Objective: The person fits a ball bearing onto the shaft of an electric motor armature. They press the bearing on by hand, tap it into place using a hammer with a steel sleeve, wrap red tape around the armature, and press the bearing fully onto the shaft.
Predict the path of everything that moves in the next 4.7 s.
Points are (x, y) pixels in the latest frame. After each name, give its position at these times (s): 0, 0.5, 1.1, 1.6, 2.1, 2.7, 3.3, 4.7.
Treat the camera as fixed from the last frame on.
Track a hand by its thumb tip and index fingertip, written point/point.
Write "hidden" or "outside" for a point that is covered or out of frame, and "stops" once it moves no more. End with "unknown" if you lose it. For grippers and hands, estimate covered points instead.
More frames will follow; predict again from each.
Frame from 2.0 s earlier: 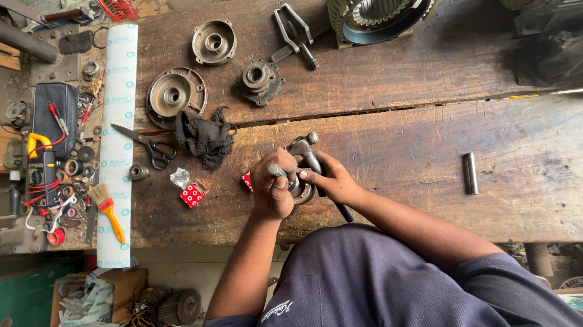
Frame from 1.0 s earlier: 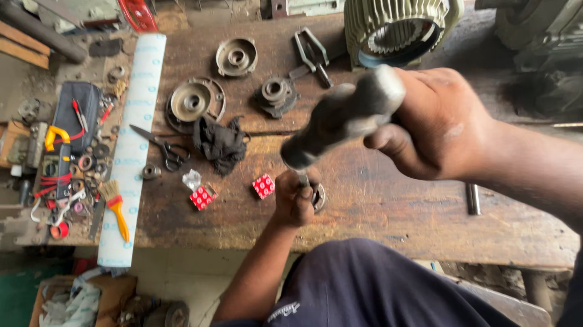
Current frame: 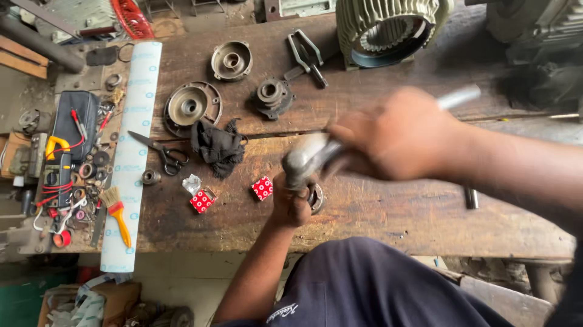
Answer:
ball-peen hammer: (351, 141) (350, 147) (325, 184) (327, 184) (327, 184) (329, 187) (342, 152) (327, 167)
steel chisel punch: hidden hidden (277, 185) (258, 188) (271, 188) (273, 194) (275, 196) hidden
motor armature with shaft: (312, 197) (312, 200) (304, 199) (299, 197) (303, 195) (306, 197) (301, 199) hidden
left hand: (303, 188)/(310, 183) (302, 192)/(309, 188) (279, 189)/(291, 187) (255, 190)/(270, 189) (276, 190)/(283, 182) (271, 200)/(286, 195) (273, 205)/(288, 196) (300, 197)/(313, 184)
right hand: (329, 149)/(333, 119) (354, 166)/(358, 135) (310, 192)/(305, 181) (312, 190)/(305, 176) (312, 189)/(306, 174) (314, 192)/(310, 177) (330, 161)/(325, 150) (314, 192)/(301, 159)

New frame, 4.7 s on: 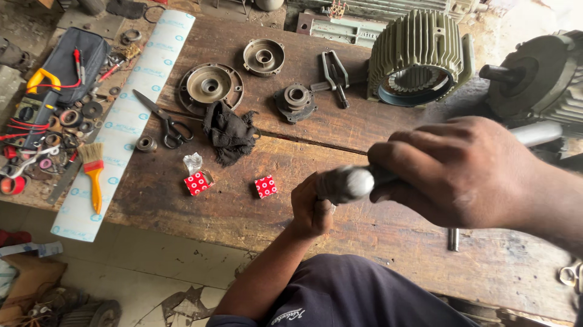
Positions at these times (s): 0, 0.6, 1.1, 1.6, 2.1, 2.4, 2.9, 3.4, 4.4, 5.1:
ball-peen hammer: (392, 171) (384, 175) (394, 166) (341, 197) (333, 200) (334, 201) (334, 202) (395, 156) (379, 179) (353, 203)
steel chisel punch: hidden hidden hidden (307, 184) (315, 176) (325, 179) (326, 185) (334, 182) (306, 163) (218, 125)
motor armature with shaft: hidden hidden hidden (320, 207) (318, 203) (322, 203) (325, 205) (342, 201) (323, 199) (301, 177)
left hand: (326, 200)/(334, 192) (328, 200)/(338, 188) (328, 201)/(335, 192) (304, 189)/(314, 187) (312, 175)/(322, 180) (325, 178)/(328, 186) (334, 187)/(330, 187) (343, 186)/(335, 188) (300, 158)/(308, 171) (178, 98)/(215, 118)
right hand: (369, 192)/(366, 158) (376, 182)/(381, 168) (383, 179)/(389, 158) (327, 205)/(326, 180) (316, 203)/(316, 184) (318, 203)/(318, 187) (319, 203)/(318, 188) (392, 175)/(392, 154) (354, 182)/(352, 158) (336, 205)/(331, 199)

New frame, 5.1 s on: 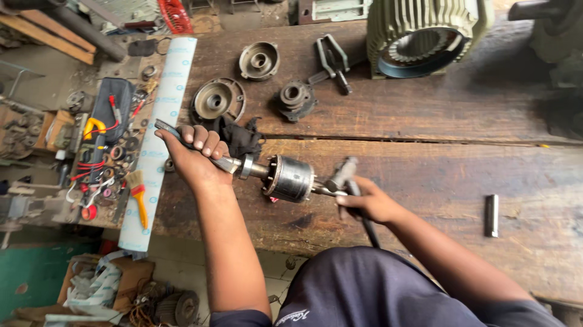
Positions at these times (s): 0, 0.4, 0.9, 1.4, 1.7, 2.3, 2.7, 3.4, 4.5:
ball-peen hammer: (355, 195) (385, 207) (384, 203) (390, 205) (411, 230) (415, 235) (414, 235) (408, 193) (404, 171)
steel chisel punch: (196, 145) (188, 150) (185, 156) (246, 162) (287, 175) (287, 156) (351, 209) hidden (348, 209)
motor armature with shaft: (289, 179) (304, 190) (309, 189) (324, 187) (349, 203) (354, 199) (354, 194) (356, 197) (381, 196)
left hand: (154, 130)/(191, 140) (141, 135)/(179, 145) (125, 141)/(175, 155) (217, 140)/(243, 153) (267, 144)/(285, 160) (281, 128)/(292, 140) (362, 217)/(346, 195) (368, 221)/(350, 177) (357, 220)/(346, 182)
right hand: (336, 199)/(333, 194) (365, 220)/(364, 213) (362, 213)/(358, 204) (365, 199)/(365, 197) (381, 210)/(383, 208) (386, 213)/(391, 212) (388, 213)/(394, 202) (386, 199)/(391, 191) (357, 188)/(351, 174)

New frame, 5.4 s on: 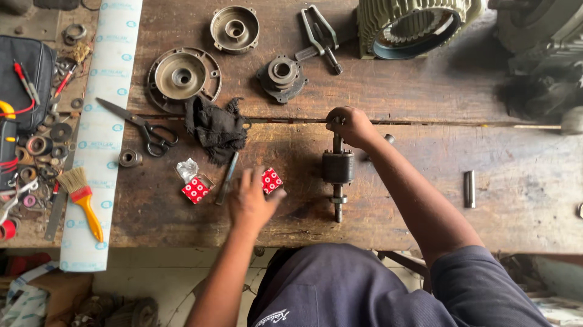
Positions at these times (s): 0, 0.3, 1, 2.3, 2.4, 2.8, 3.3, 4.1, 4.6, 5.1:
motor armature with shaft: (338, 168) (332, 163) (362, 166) stops
red bearing box with white dots: (271, 181) (270, 182) (328, 180) (378, 201) (377, 200) (380, 205) (362, 200) (343, 205) (322, 210) (270, 222)
plastic-wrapped ball bearing: hidden hidden hidden hidden hidden hidden hidden (374, 203) (338, 203) (281, 213)
left hand: (281, 188)/(260, 164) (279, 190)/(265, 171) (327, 199)/(330, 162) (397, 220)/(390, 187) (395, 219)/(387, 186) (403, 224)/(389, 192) (388, 220)/(387, 187) (377, 226)/(375, 188) (347, 228)/(337, 197) (268, 238)/(260, 212)
right hand: (316, 120)/(318, 111) (318, 134)/(327, 113) (336, 178)/(336, 163) (398, 198)/(390, 181) (403, 200)/(397, 182) (408, 212)/(407, 195) (397, 208)/(393, 202) (370, 201)/(356, 194) (340, 212)/(330, 199) (282, 220)/(277, 215)

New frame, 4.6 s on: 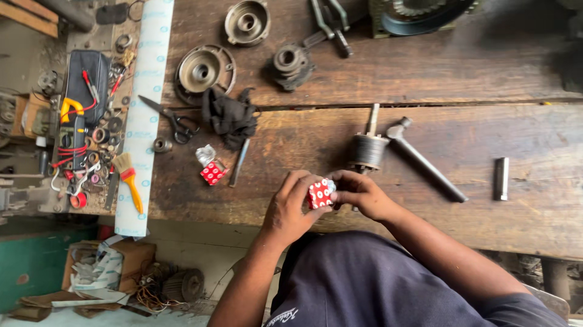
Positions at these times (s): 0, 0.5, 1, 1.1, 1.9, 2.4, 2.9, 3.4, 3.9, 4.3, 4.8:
red bearing box with white dots: (320, 193) (278, 203) (225, 167) (230, 169) (175, 49) (180, 31) stops
red bearing box with white dots: (212, 173) (212, 173) (211, 159) (214, 159) (192, 93) (178, 52) stops
crumpled clear plastic wrapper: (205, 154) (205, 154) (203, 152) (207, 150) (178, 92) (159, 55) stops
plastic-wrapped ball bearing: (332, 187) (278, 195) (307, 187) (304, 189) (322, 192) (297, 174) (338, 183) (376, 197) (384, 209) (387, 204) (381, 203)
left hand: (329, 210)/(317, 179) (255, 215)/(245, 190) (220, 176)/(194, 156) (225, 175)/(199, 155) (162, 27)/(121, 17) (287, 175)/(294, 162) (330, 193)/(336, 174) (358, 195)/(369, 180) (364, 182)/(383, 194) (372, 172)/(390, 189) (367, 175)/(379, 190)
right hand: (333, 196)/(325, 183) (277, 201)/(275, 197) (308, 188)/(307, 171) (306, 190)/(303, 175) (321, 192)/(324, 175) (307, 182)/(310, 161) (352, 193)/(353, 177) (386, 219)/(383, 196) (392, 232)/(396, 207) (395, 222)/(399, 203) (386, 221)/(390, 204)

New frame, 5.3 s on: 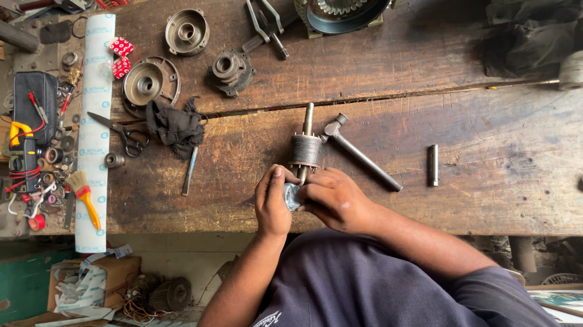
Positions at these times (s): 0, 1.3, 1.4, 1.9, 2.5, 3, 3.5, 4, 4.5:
plastic-wrapped ball bearing: (292, 196) (285, 191) (262, 188) (212, 198) (192, 178) (192, 174) (192, 180) (184, 172) (180, 171)
left hand: (270, 169)/(287, 180) (269, 166)/(283, 177) (245, 167)/(262, 176) (197, 183)/(219, 179) (190, 160)/(213, 156) (185, 160)/(204, 156) (199, 164)/(196, 159) (193, 158)/(192, 153) (189, 156)/(186, 152)
right hand: (309, 208)/(309, 198) (295, 199)/(294, 196) (290, 195)/(292, 195) (217, 208)/(204, 195) (192, 185)/(187, 172) (193, 178)/(189, 173) (191, 184)/(191, 181) (185, 181)/(184, 169) (179, 186)/(178, 174)

